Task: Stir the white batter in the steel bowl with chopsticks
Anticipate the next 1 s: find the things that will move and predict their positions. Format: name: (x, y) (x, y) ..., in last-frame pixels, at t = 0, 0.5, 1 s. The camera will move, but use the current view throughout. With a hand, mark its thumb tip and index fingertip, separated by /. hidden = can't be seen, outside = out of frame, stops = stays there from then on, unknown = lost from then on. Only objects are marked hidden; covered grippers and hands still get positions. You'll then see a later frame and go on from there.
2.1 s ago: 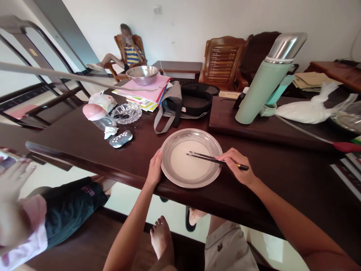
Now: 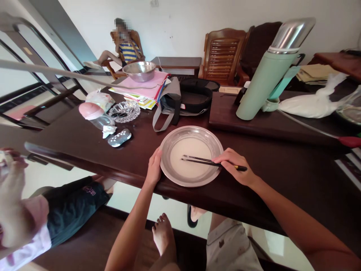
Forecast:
pair of black chopsticks: (214, 163) (222, 158) (224, 164)
right hand: (225, 160)/(218, 163) (229, 156)/(221, 160) (232, 156)/(222, 162)

